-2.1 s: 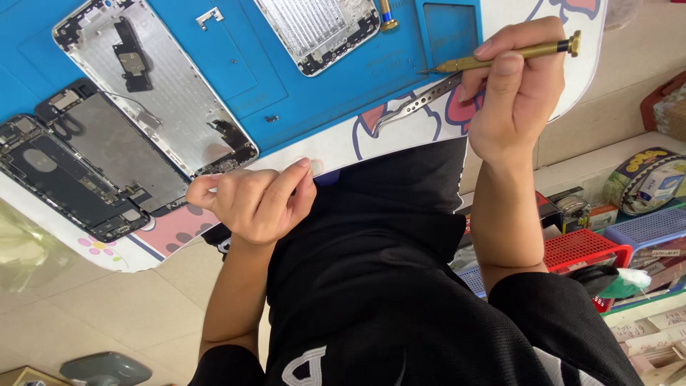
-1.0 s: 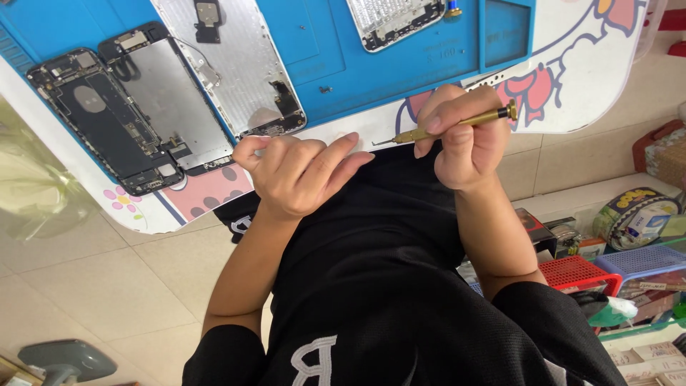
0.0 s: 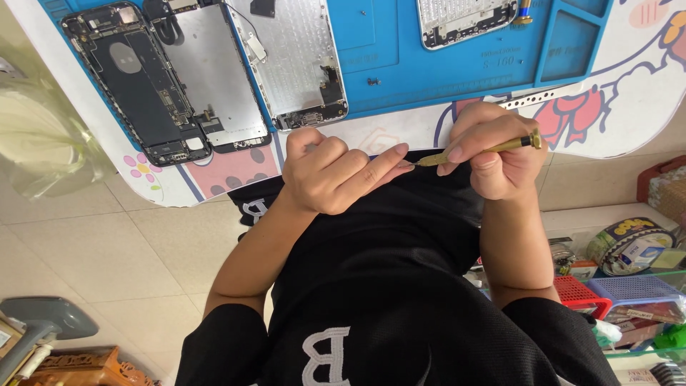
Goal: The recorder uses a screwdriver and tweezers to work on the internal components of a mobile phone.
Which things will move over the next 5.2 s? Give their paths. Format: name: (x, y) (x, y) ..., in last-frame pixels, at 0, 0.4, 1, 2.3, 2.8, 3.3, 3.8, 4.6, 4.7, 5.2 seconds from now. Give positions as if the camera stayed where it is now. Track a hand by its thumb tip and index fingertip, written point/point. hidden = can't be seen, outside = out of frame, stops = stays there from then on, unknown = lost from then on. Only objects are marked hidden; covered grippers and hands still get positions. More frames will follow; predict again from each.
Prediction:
gold precision screwdriver with black band: (476, 151) (475, 152) (476, 150) (470, 150) (470, 152) (474, 149) (553, 138) (344, 118) (335, 119) (330, 122)
left hand: (410, 163)/(402, 145) (406, 156)/(403, 150) (406, 156)/(403, 149) (405, 155)/(396, 151) (405, 156)/(396, 146) (406, 173)/(392, 153) (373, 188)/(368, 175) (353, 175)/(337, 168) (350, 173)/(338, 164) (354, 171)/(333, 164)
right hand: (481, 162)/(457, 151) (476, 163)/(456, 151) (479, 159)/(457, 147) (467, 163)/(451, 151) (467, 164)/(450, 151) (481, 163)/(458, 147) (576, 157)/(550, 129) (316, 126)/(322, 108) (311, 128)/(315, 110) (299, 128)/(309, 109)

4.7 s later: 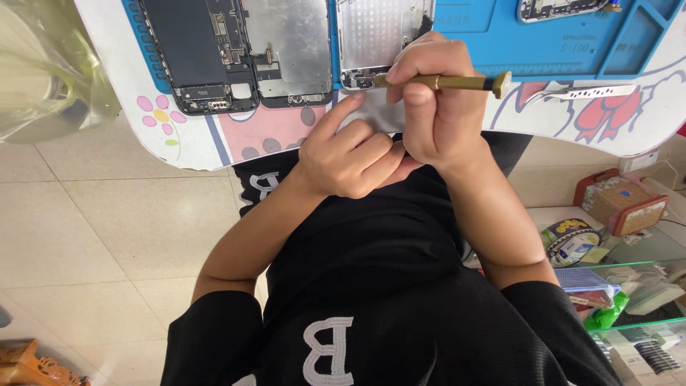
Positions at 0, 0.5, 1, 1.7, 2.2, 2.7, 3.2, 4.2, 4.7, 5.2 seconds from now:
gold precision screwdriver with black band: (434, 81) (422, 85) (417, 85) (385, 88) (367, 91) (367, 86) (361, 89) (568, 98) (642, 101) (666, 71)
left hand: (412, 147)/(396, 137) (417, 145)/(391, 136) (419, 151)/(391, 139) (420, 152)/(391, 143) (414, 148)/(394, 140) (409, 146)/(394, 139) (406, 149)/(392, 138) (413, 145)/(399, 140) (443, 151)/(426, 149) (521, 119)/(550, 102)
right hand: (408, 88)/(403, 70) (389, 87)/(393, 69) (378, 85)/(391, 67) (349, 89)/(382, 66) (373, 96)/(408, 93) (363, 98)/(421, 89) (356, 105)/(413, 92) (369, 105)/(400, 101) (640, 94)/(634, 91) outside/(654, 56)

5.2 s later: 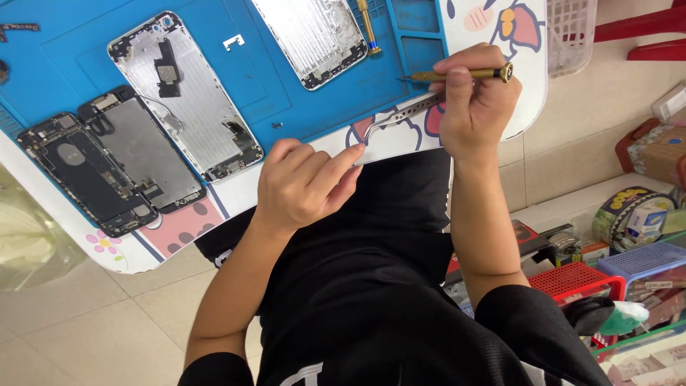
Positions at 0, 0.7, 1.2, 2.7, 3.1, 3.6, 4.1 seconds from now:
gold precision screwdriver with black band: (457, 76) (454, 78) (440, 101) (405, 131) (406, 132) (400, 132) (395, 139)
left hand: (353, 162)/(357, 145) (350, 172)/(347, 156) (331, 161)/(327, 159) (356, 152)/(341, 151) (355, 151)/(338, 156) (354, 148)/(336, 160) (350, 147)/(332, 160)
right hand: (455, 64)/(447, 66) (461, 59)/(444, 74) (463, 71)/(440, 87) (407, 134)/(394, 127) (408, 141)/(394, 132) (398, 138)/(389, 129) (391, 149)/(388, 135)

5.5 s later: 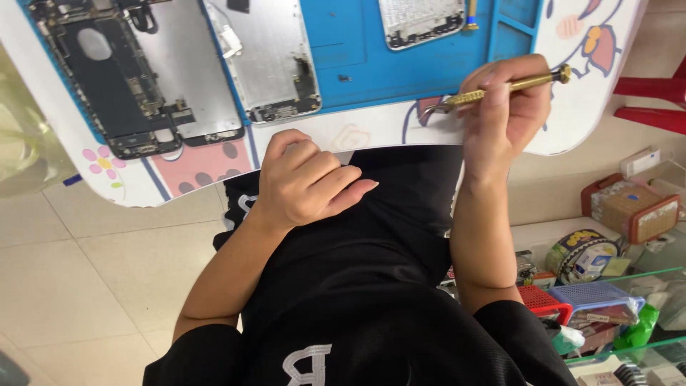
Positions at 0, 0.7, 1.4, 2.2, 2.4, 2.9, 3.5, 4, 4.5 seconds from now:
gold precision screwdriver with black band: (502, 89) (340, 101) (328, 104) (324, 107) (307, 108) (261, 115) hidden hidden hidden
left hand: (374, 179)/(348, 175) (347, 175)/(319, 171) (348, 172)/(322, 172) (347, 171)/(324, 157) (353, 172)/(324, 158) (351, 174)/(327, 150) (358, 172)/(331, 148) (357, 172)/(335, 149) (355, 172)/(335, 153)
right hand: (505, 83)/(497, 85) (312, 96)/(325, 84) (302, 103)/(309, 90) (298, 105)/(300, 94) (285, 111)/(278, 98) (264, 115)/(241, 90) (267, 123)/(278, 104) (279, 125)/(268, 104) (277, 135)/(304, 132)

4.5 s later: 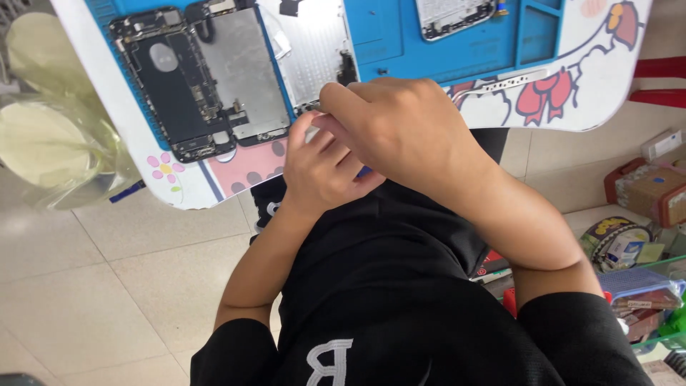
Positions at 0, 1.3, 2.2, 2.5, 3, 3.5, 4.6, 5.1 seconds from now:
gold precision screwdriver with black band: hidden (527, 75) (490, 89) stops
left hand: (386, 157)/(366, 141) (437, 117)/(421, 107) (433, 114)/(420, 106) (433, 115)/(418, 106) (430, 114)/(415, 109) (430, 118)/(414, 111) stops
right hand: (325, 121)/(351, 114) (533, 71)/(518, 72) (496, 92)/(483, 80) (496, 93)/(484, 79) (491, 95)/(481, 82) (495, 92)/(483, 81) stops

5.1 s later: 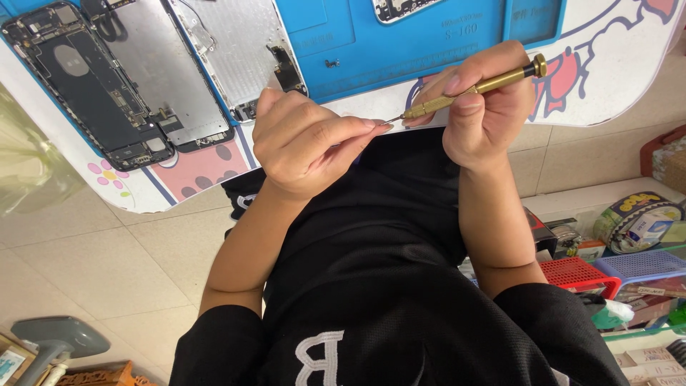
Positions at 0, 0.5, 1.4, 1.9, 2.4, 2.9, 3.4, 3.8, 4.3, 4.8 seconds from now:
gold precision screwdriver with black band: (469, 92) (470, 93) (467, 95) (466, 95) (465, 95) (468, 94) (500, 81) (481, 89) (358, 82) (344, 95)
left hand: (388, 129)/(365, 124) (390, 131)/(366, 122) (389, 129)/(368, 118) (390, 132)/(370, 121) (390, 130)/(369, 119) (392, 133)/(370, 115) (337, 151)/(319, 128) (287, 115)/(270, 83) (276, 108)/(268, 86) (276, 106)/(271, 84)
right hand: (471, 104)/(462, 78) (475, 103)/(464, 76) (470, 108)/(460, 81) (470, 107)/(461, 78) (469, 107)/(459, 80) (472, 110)/(463, 80) (472, 96)/(490, 69) (461, 105)/(481, 65) (321, 91)/(334, 71) (299, 104)/(316, 82)

